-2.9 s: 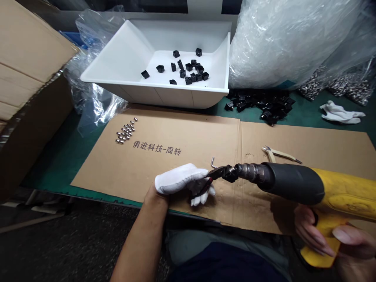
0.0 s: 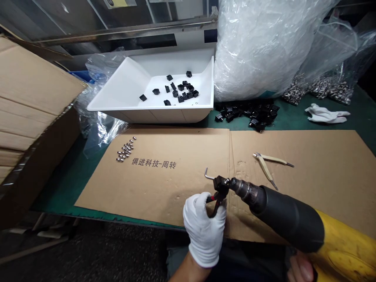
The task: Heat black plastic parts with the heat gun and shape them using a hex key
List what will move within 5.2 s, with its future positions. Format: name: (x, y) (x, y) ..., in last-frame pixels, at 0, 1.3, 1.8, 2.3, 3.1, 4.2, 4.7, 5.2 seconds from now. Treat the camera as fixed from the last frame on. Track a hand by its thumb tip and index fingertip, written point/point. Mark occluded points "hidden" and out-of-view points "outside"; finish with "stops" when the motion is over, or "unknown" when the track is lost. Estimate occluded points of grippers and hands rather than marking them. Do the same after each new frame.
yellow and black heat gun: (314, 233) hidden outside outside hidden hidden hidden hidden
red and black handled pliers: (216, 201) (214, 196) (209, 198) (204, 200) (198, 233) (199, 242) stops
black plastic part: (220, 185) (218, 180) (212, 181) (205, 182) (202, 210) (208, 223) stops
metal hex key: (210, 177) (210, 177) (210, 177) (210, 177) (225, 177) (224, 217) (225, 218) (222, 224)
small metal insert: (227, 182) (222, 178) (216, 180) (208, 182) (202, 206) (211, 221) (211, 222) (209, 223)

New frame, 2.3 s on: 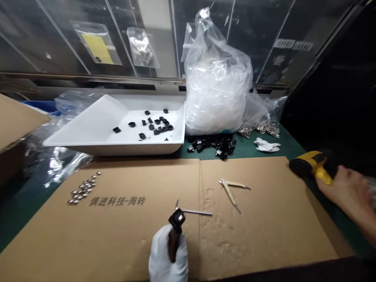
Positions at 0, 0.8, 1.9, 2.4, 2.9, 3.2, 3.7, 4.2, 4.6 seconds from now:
red and black handled pliers: (174, 241) outside outside outside outside stops
black plastic part: (177, 219) (173, 254) (180, 273) (181, 274) (179, 275) (178, 275) (176, 277) stops
metal hex key: (193, 211) (190, 212) (178, 249) (182, 249) (180, 255) (180, 253) (179, 257) (179, 264) (180, 269)
small metal insert: (180, 218) (173, 249) (183, 268) (184, 270) (181, 272) (181, 272) (179, 273) (178, 277) (178, 277)
left hand: (180, 238)/(174, 228) outside outside outside outside outside outside stops
right hand: (317, 173)/(330, 160) (197, 217)/(197, 218) (194, 259)/(178, 247) (195, 262)/(181, 250) (191, 267)/(178, 256) (192, 264)/(180, 253) (189, 276)/(179, 257) outside/(179, 263) outside/(181, 267)

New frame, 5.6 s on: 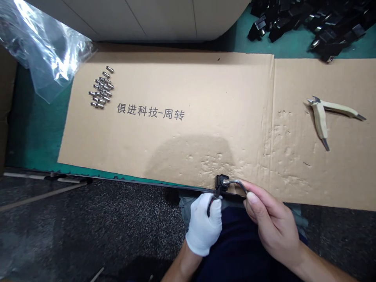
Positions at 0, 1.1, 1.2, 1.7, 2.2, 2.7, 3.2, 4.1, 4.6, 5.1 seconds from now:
red and black handled pliers: (214, 199) (211, 196) (211, 196) (211, 195) (210, 196) (211, 195) (211, 198) (210, 198) (172, 133) outside
black plastic part: (222, 183) (221, 180) (221, 180) (221, 178) (223, 181) (221, 180) (221, 180) (218, 179) (192, 91) hidden
metal hex key: (243, 188) (236, 177) (235, 176) (229, 172) (230, 169) (231, 166) (236, 172) (236, 170) (264, 141) (274, 137)
small metal insert: (226, 183) (223, 178) (223, 178) (221, 177) (221, 178) (224, 180) (223, 176) (223, 170) (260, 135) (276, 132)
left hand: (216, 199)/(220, 206) (212, 197)/(212, 202) (212, 197)/(212, 202) (213, 197)/(212, 203) (213, 198)/(209, 203) (213, 197)/(211, 204) (214, 198)/(214, 202) (213, 202)/(217, 205) (188, 129)/(193, 158) outside
right hand: (249, 203)/(239, 184) (246, 183)/(225, 177) (244, 181)/(226, 178) (239, 175)/(226, 185) unknown

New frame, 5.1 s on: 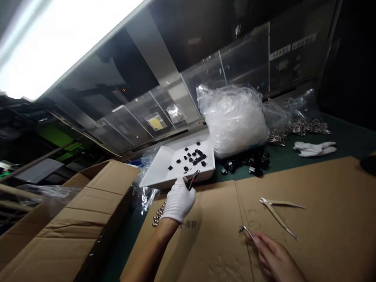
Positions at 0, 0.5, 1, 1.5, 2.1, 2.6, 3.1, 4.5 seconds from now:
red and black handled pliers: (192, 181) (226, 246) (225, 246) (224, 237) (221, 227) (218, 231) (217, 227) (220, 226)
metal hex key: (249, 233) (249, 241) (250, 233) (243, 224) (238, 218) (234, 218) (244, 220) (244, 223)
small metal insert: (241, 230) (238, 230) (228, 218) stops
left hand: (191, 190)/(188, 183) (222, 255)/(219, 253) (221, 255)/(217, 252) (223, 245)/(217, 243) (219, 234)/(215, 231) (217, 240)/(213, 237) (217, 233)/(210, 230) (216, 233)/(210, 228)
right hand: (251, 234)/(245, 242) (251, 246)/(245, 240) (249, 241)/(246, 236) (243, 228)/(241, 227) (239, 222)/(236, 222) (237, 221)/(233, 222) (246, 224)/(243, 225) (246, 227)/(243, 226)

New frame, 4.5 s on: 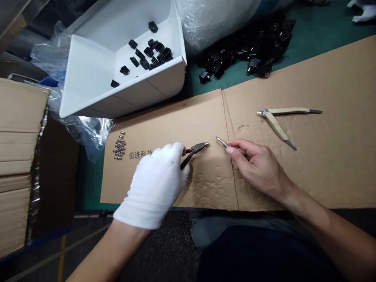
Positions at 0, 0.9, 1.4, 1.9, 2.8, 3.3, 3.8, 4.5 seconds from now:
red and black handled pliers: (192, 153) (216, 200) (224, 212) (222, 212) (226, 208) (225, 208) (226, 209) (223, 207)
metal hex key: (224, 144) (252, 150) stops
cream handled cutters: (280, 120) (288, 122) (228, 193) (223, 191) (225, 188) (226, 186) (223, 185) (219, 184)
small metal insert: (206, 144) (212, 176) (220, 184) (221, 183) (227, 184) (227, 184) (226, 184) (222, 183)
left hand: (187, 161)/(179, 157) (210, 198)/(229, 213) (221, 206)/(235, 224) (217, 206)/(235, 223) (221, 202)/(239, 225) (220, 203)/(237, 226) (220, 203)/(236, 225) (218, 201)/(232, 227)
right hand: (228, 150)/(223, 148) (288, 135)/(296, 114) (237, 201)/(231, 187) (227, 201)/(236, 204) unknown

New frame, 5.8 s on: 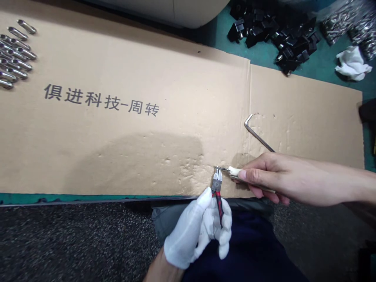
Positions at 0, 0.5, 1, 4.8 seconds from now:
yellow and black heat gun: (371, 132) (371, 132) (371, 132) (365, 110)
red and black handled pliers: (217, 194) (217, 198) (213, 197) (215, 108)
cream handled cutters: (236, 172) (237, 174) (234, 176) (277, 116)
left hand: (212, 188)/(229, 216) (210, 190)/(225, 222) (207, 189)/(223, 217) (218, 117)/(209, 116)
right hand: (237, 175)/(260, 198) (241, 183)/(265, 197) (241, 185)/(243, 188) outside

